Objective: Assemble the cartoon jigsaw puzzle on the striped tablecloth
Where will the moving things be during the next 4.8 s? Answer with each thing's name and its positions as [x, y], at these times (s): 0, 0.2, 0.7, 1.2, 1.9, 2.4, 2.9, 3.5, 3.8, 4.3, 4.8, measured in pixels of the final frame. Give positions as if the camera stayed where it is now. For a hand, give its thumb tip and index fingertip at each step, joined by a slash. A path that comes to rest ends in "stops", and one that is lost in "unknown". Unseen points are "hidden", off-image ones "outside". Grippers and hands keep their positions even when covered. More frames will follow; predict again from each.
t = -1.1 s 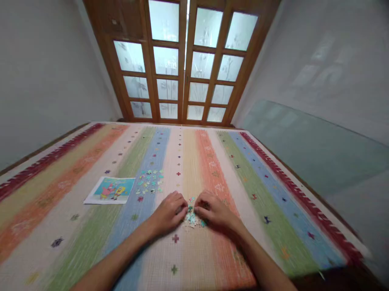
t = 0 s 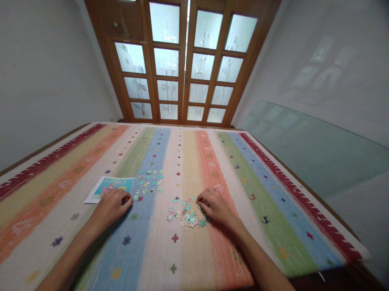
pale multicolored jigsaw piece: hidden hidden hidden hidden [185, 216] [147, 199] stops
left hand: [132, 199]/[129, 204] [133, 199]/[131, 203] [140, 199]/[132, 203] [161, 210]/[160, 211] [183, 218]/[181, 224] [146, 198]/[143, 202] [144, 199]/[141, 202] [173, 214]/[176, 211] [175, 217]/[177, 217] [178, 220]/[183, 219] [183, 224]/[186, 225]
right hand: [199, 202]/[198, 204] [200, 201]/[199, 204] [199, 200]/[199, 203] [196, 209]/[196, 211] [191, 214]/[192, 214] [193, 210]/[192, 213] [194, 208]/[193, 211] [190, 223]/[187, 219] [197, 220]/[190, 219] [192, 221]/[188, 218] [195, 216]/[194, 217]

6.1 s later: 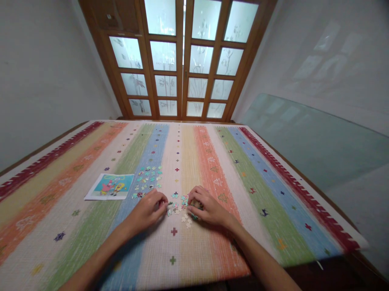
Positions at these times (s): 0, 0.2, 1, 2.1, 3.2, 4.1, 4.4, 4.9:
turquoise patterned jigsaw piece: [168, 204] [153, 194] [149, 194] stops
turquoise jigsaw piece: hidden hidden hidden hidden [197, 213] [158, 192] stops
left hand: [166, 203]/[166, 208] [150, 194]/[149, 198] [145, 196]/[144, 201] [172, 215]/[173, 217] [192, 217]/[192, 218] [159, 193]/[157, 195] [164, 192]/[164, 194] [195, 213]/[194, 214]
right hand: [188, 208]/[190, 208] [191, 204]/[189, 203] [196, 197]/[192, 198] [201, 217]/[196, 213] [202, 212]/[198, 212] [201, 211]/[198, 211] [208, 207]/[202, 207] [207, 209]/[201, 207]

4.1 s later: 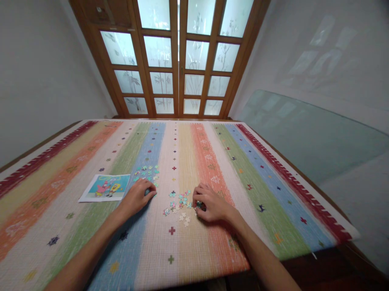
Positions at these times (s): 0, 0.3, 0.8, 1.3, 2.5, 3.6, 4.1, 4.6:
mint green jigsaw piece: hidden hidden [195, 207] [197, 206] [125, 206] [129, 207] stops
pale green-yellow jigsaw piece: hidden hidden hidden hidden hidden [193, 201] [190, 204] [184, 205]
left hand: [155, 193]/[154, 194] [160, 191]/[161, 193] [193, 211]/[192, 212] [195, 208]/[193, 211] [127, 209]/[121, 212] [128, 210]/[127, 208] [174, 206]/[174, 201] [182, 206]/[183, 204]
right hand: [199, 209]/[196, 210] [206, 205]/[200, 205] [205, 207]/[198, 205] [206, 207]/[201, 205] [195, 207]/[198, 208] [193, 201]/[194, 204] [191, 205]/[193, 206] [190, 210]/[190, 210]

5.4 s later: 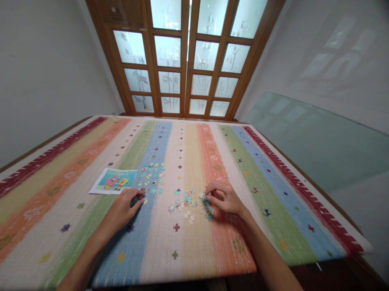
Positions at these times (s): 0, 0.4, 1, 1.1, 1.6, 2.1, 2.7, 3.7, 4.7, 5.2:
aqua blue jigsaw piece: hidden hidden hidden hidden hidden hidden [203, 209] [185, 199] [152, 203] [151, 201]
left hand: [144, 199]/[144, 198] [147, 196]/[146, 198] [202, 215]/[201, 216] [203, 214]/[203, 216] [201, 213]/[203, 213] [205, 217]/[209, 217] [200, 209]/[202, 215] [182, 197]/[184, 202] [152, 207]/[153, 207] [151, 203]/[150, 206]
right hand: [207, 196]/[207, 198] [213, 213]/[204, 210] [213, 214]/[206, 211] [214, 213]/[207, 211] [214, 210]/[209, 211] [213, 209]/[209, 210] [214, 220]/[209, 217] [205, 203]/[204, 203] [207, 191]/[207, 194] [215, 183]/[215, 186]

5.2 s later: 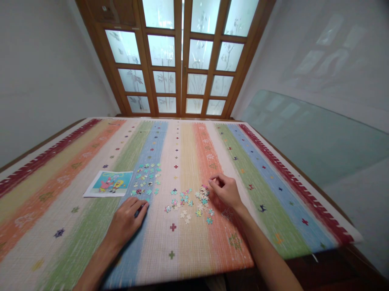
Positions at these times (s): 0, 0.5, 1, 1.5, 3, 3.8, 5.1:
pale cream-green jigsaw piece: hidden [198, 193] [197, 195] [187, 205] [154, 200] stops
light green jigsaw piece: hidden hidden hidden hidden hidden [198, 190] [154, 188]
left hand: [147, 204]/[147, 207] [169, 211]/[169, 207] [172, 210]/[176, 209] [184, 212]/[186, 207] [153, 204]/[154, 199] [196, 193]/[197, 192] [155, 189]/[150, 192]
right hand: [210, 181]/[210, 184] [201, 198]/[197, 197] [200, 196]/[197, 197] [193, 206]/[190, 208] [205, 189]/[203, 187] [210, 185]/[210, 188] [210, 193]/[206, 194]

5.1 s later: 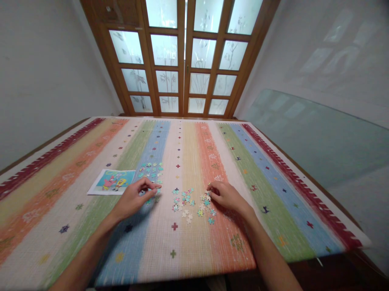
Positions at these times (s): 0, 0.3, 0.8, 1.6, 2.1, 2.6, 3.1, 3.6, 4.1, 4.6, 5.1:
light green jigsaw piece: [157, 188] [129, 200] [126, 212] [128, 212] stops
left hand: [158, 189]/[153, 191] [130, 203]/[124, 206] [130, 213]/[126, 212] [136, 208]/[138, 205] [183, 205]/[186, 202] [194, 202]/[197, 200] [201, 190]/[201, 191] [204, 199]/[204, 201] [201, 199]/[200, 200] [199, 197]/[198, 198] [196, 192]/[200, 196]
right hand: [212, 193]/[208, 194] [211, 194]/[208, 194] [210, 192]/[209, 194] [212, 183]/[210, 188] [211, 190]/[207, 189] [218, 195]/[214, 193] [216, 196]/[212, 196] [213, 200]/[208, 198] [214, 198]/[214, 199] [221, 200]/[213, 199] [215, 198]/[210, 197]

